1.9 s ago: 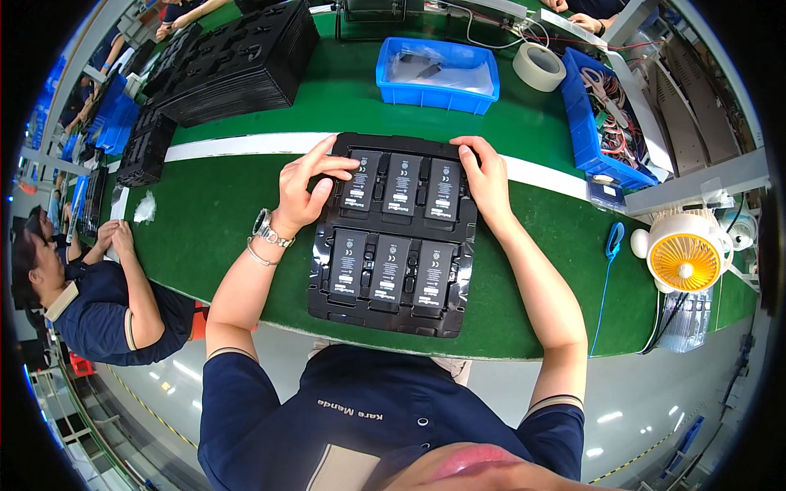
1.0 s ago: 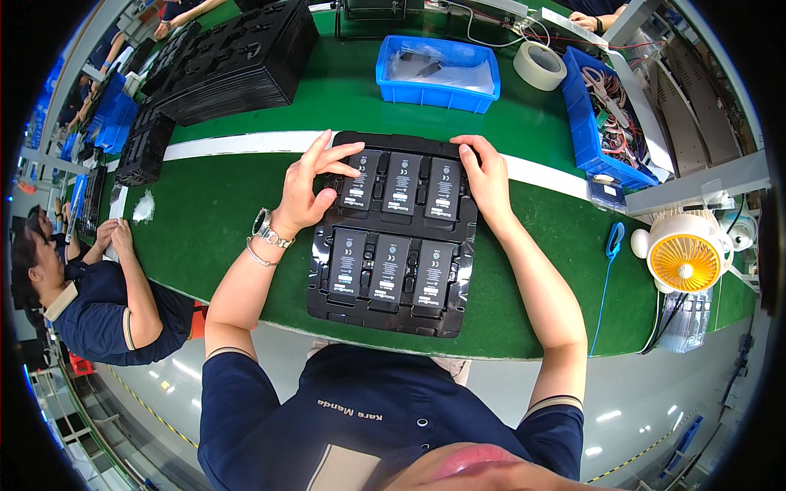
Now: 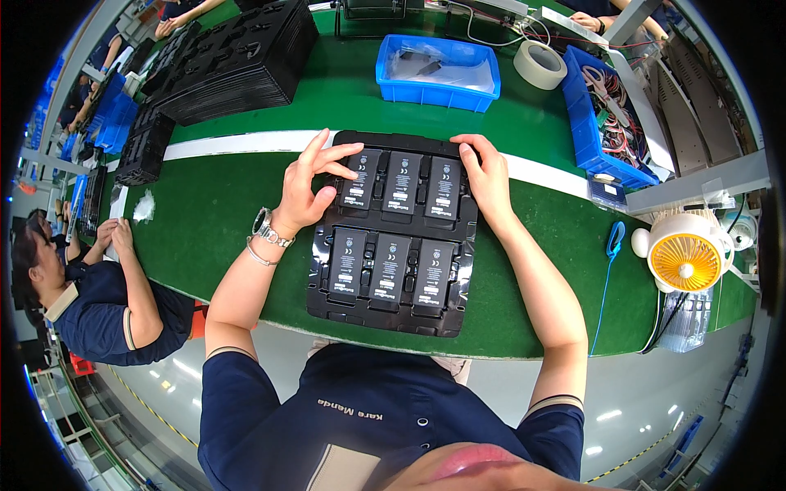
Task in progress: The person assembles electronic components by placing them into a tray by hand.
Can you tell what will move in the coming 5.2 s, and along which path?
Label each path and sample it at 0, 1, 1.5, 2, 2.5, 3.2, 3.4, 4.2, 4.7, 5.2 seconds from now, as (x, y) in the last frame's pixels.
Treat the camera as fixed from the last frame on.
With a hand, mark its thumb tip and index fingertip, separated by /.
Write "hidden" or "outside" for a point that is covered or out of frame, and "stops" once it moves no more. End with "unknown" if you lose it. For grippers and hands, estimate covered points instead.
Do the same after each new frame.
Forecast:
left hand: (337, 191)/(326, 128) (342, 192)/(334, 134) (342, 194)/(333, 141) (342, 186)/(337, 147) (341, 185)/(340, 155) (335, 163)/(338, 118) (339, 163)/(347, 118) (351, 168)/(361, 138) (360, 212)/(371, 149) (362, 208)/(375, 152)

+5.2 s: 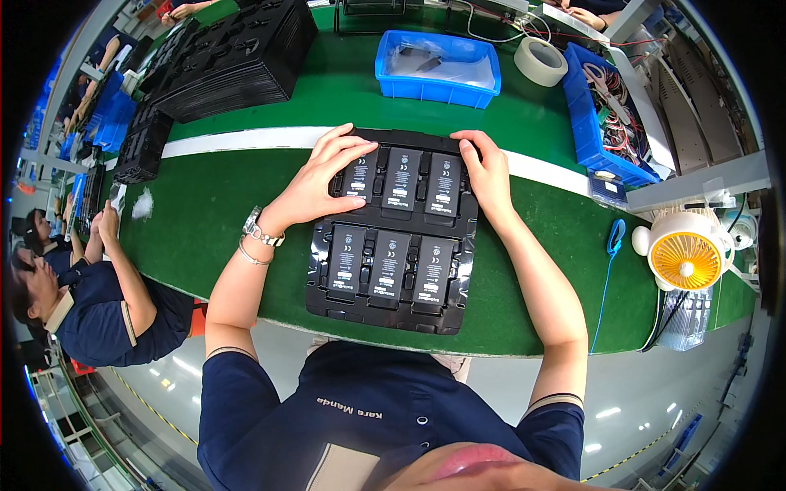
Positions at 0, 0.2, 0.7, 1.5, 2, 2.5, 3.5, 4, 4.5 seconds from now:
left hand: (361, 205)/(374, 148) (358, 206)/(374, 152) (359, 205)/(374, 157) (358, 196)/(373, 157) stops

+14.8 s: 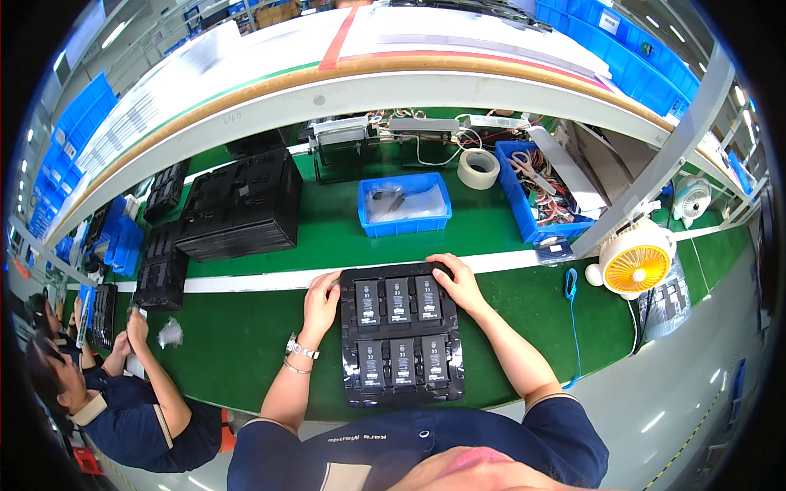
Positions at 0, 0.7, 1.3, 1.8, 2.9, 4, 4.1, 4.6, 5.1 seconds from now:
left hand: (336, 287)/(339, 271) (336, 286)/(339, 273) (335, 286)/(340, 275) (338, 294)/(342, 278) (345, 292)/(347, 272) (357, 287)/(351, 264) (355, 285)/(347, 264) (350, 284)/(347, 267) (346, 286)/(344, 266)

